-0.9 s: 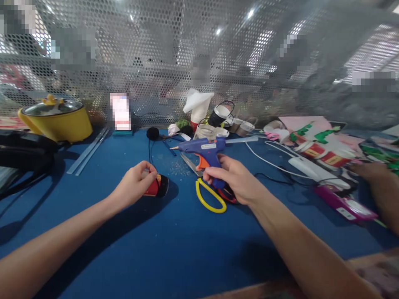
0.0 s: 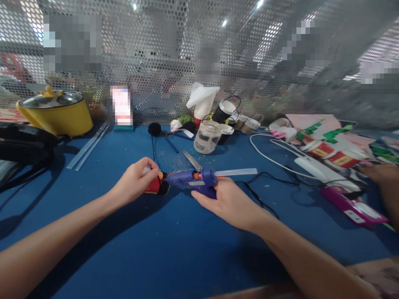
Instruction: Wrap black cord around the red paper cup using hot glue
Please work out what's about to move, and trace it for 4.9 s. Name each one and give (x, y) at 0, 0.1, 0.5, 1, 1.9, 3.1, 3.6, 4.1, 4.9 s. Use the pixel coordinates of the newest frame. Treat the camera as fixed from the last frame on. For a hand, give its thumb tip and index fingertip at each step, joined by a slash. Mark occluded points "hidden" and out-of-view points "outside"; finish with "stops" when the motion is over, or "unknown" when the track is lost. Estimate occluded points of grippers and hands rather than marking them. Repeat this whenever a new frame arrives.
blue hot glue gun: (195, 180) (194, 182) (195, 183) (195, 184) (196, 177) (195, 183) (198, 174) (196, 170) (199, 175)
right hand: (195, 190)/(195, 194) (195, 191)/(192, 194) (196, 193)/(193, 192) (197, 194)/(193, 194) (199, 188)/(202, 193) (199, 195)/(196, 196) (197, 185)/(202, 190) (195, 184)/(202, 190) (199, 188)/(207, 196)

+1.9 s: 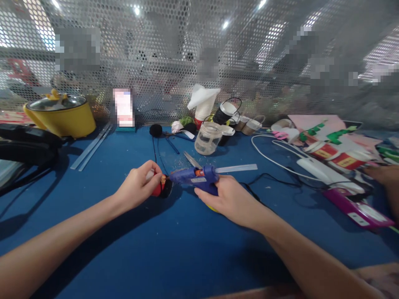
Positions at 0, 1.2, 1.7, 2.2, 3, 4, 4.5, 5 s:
blue hot glue gun: (196, 178) (196, 184) (198, 175) (196, 171) (199, 176) (225, 137) (220, 126) (222, 122)
right hand: (199, 189)/(202, 194) (199, 196)/(196, 196) (197, 186)/(202, 191) (196, 185)/(202, 191) (199, 189)/(207, 196) (219, 142)/(219, 144) (222, 118)/(219, 133) (221, 123)/(226, 134)

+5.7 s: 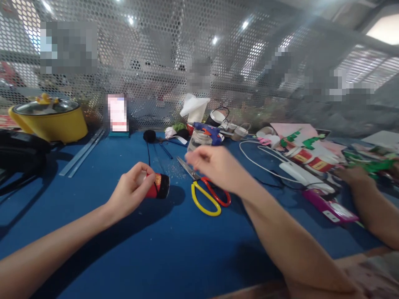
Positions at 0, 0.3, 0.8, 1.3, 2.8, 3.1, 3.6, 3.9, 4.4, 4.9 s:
red paper cup with black cord band: (155, 185) (154, 186) (154, 186) (166, 205) (164, 200) (164, 200) (163, 199) (161, 197) (146, 174) (151, 179)
black cord: (148, 154) (148, 154) (148, 154) (155, 171) (173, 166) (171, 169) (165, 171) (164, 172) (147, 157) (147, 157)
left hand: (155, 175)/(152, 178) (155, 174)/(152, 177) (154, 174)/(152, 177) (165, 201)/(167, 202) (163, 195)/(161, 193) (163, 197)/(162, 194) (162, 196)/(160, 194) (160, 189)/(157, 189) (146, 164)/(143, 163) (152, 170)/(151, 170)
right hand: (187, 156)/(192, 167) (165, 193)/(168, 183) (175, 175)/(177, 178) (160, 172)/(156, 185) (169, 166)/(176, 174) (167, 171)/(173, 178) (161, 178)/(168, 184) (161, 177)/(167, 185) (179, 156)/(171, 167) (176, 165)/(174, 175)

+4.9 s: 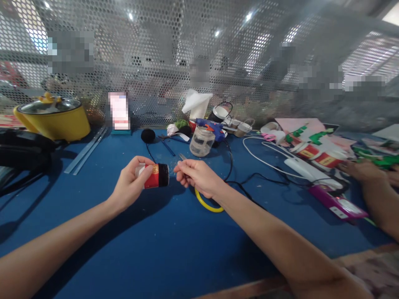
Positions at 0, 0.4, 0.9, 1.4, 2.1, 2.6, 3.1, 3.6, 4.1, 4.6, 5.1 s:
left hand: (154, 167)/(153, 167) (149, 163)/(148, 164) (149, 165)/(148, 165) (150, 167)/(144, 157) (176, 186)/(180, 201) (181, 191)/(182, 198) (180, 204)/(170, 210) (172, 189)/(172, 184) (165, 171)/(169, 186) (147, 157)/(147, 148) (186, 203)/(181, 221)
right hand: (178, 161)/(176, 171) (176, 170)/(175, 167) (161, 262)/(149, 270) (174, 174)/(166, 176) (187, 175)/(176, 176) (176, 184)/(156, 180) (199, 160)/(197, 161) (183, 186)/(185, 194) (165, 201)/(163, 184) (188, 198)/(171, 189) (181, 191)/(156, 176)

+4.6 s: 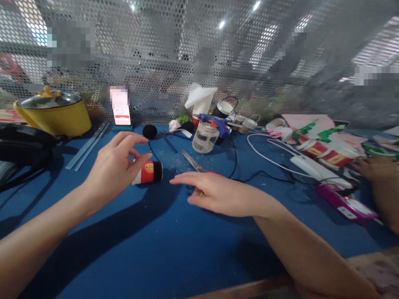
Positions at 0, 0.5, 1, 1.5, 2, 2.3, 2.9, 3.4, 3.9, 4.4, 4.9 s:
red paper cup with black cord band: (148, 172) (148, 172) (148, 172) (148, 172) (148, 172) (148, 172) (148, 172) (147, 171) (153, 169) (156, 175) (164, 188)
left hand: (148, 153)/(148, 144) (188, 201)/(183, 219) (180, 224)/(179, 194) (174, 195)/(176, 183) (172, 179)/(172, 170) (170, 171)/(170, 162) (147, 143)/(148, 145) (149, 155)/(145, 173) (152, 163)/(156, 169) (154, 171)/(155, 181) (171, 177)/(171, 187)
right hand: (190, 195)/(172, 186) (184, 189)/(157, 173) (211, 142)/(191, 158) (180, 204)/(173, 194) (171, 185)/(167, 182) (180, 168)/(183, 176) (175, 181)/(181, 179) (179, 189)/(174, 191) (184, 182)/(183, 184) (186, 175)/(187, 183) (176, 205)/(172, 171)

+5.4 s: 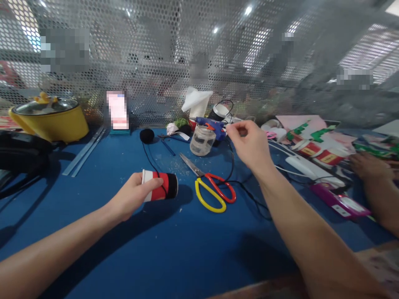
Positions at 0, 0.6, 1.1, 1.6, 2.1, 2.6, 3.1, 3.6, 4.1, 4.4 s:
red paper cup with black cord band: (160, 186) (156, 182) (154, 179) (151, 184) stops
blue hot glue gun: (213, 127) (212, 125) (212, 135) (193, 175) (189, 183) (189, 185) (189, 184) (187, 188) (188, 185) (188, 189)
left hand: (165, 179)/(162, 189) (160, 176)/(159, 187) (158, 170)/(155, 177) (157, 172)/(158, 179) stops
right hand: (226, 127)/(228, 131) (212, 128)/(212, 133) (210, 159)/(205, 152) (190, 188)/(193, 196) (189, 192)/(190, 196) (190, 194)/(190, 197) (189, 194)/(192, 198) stops

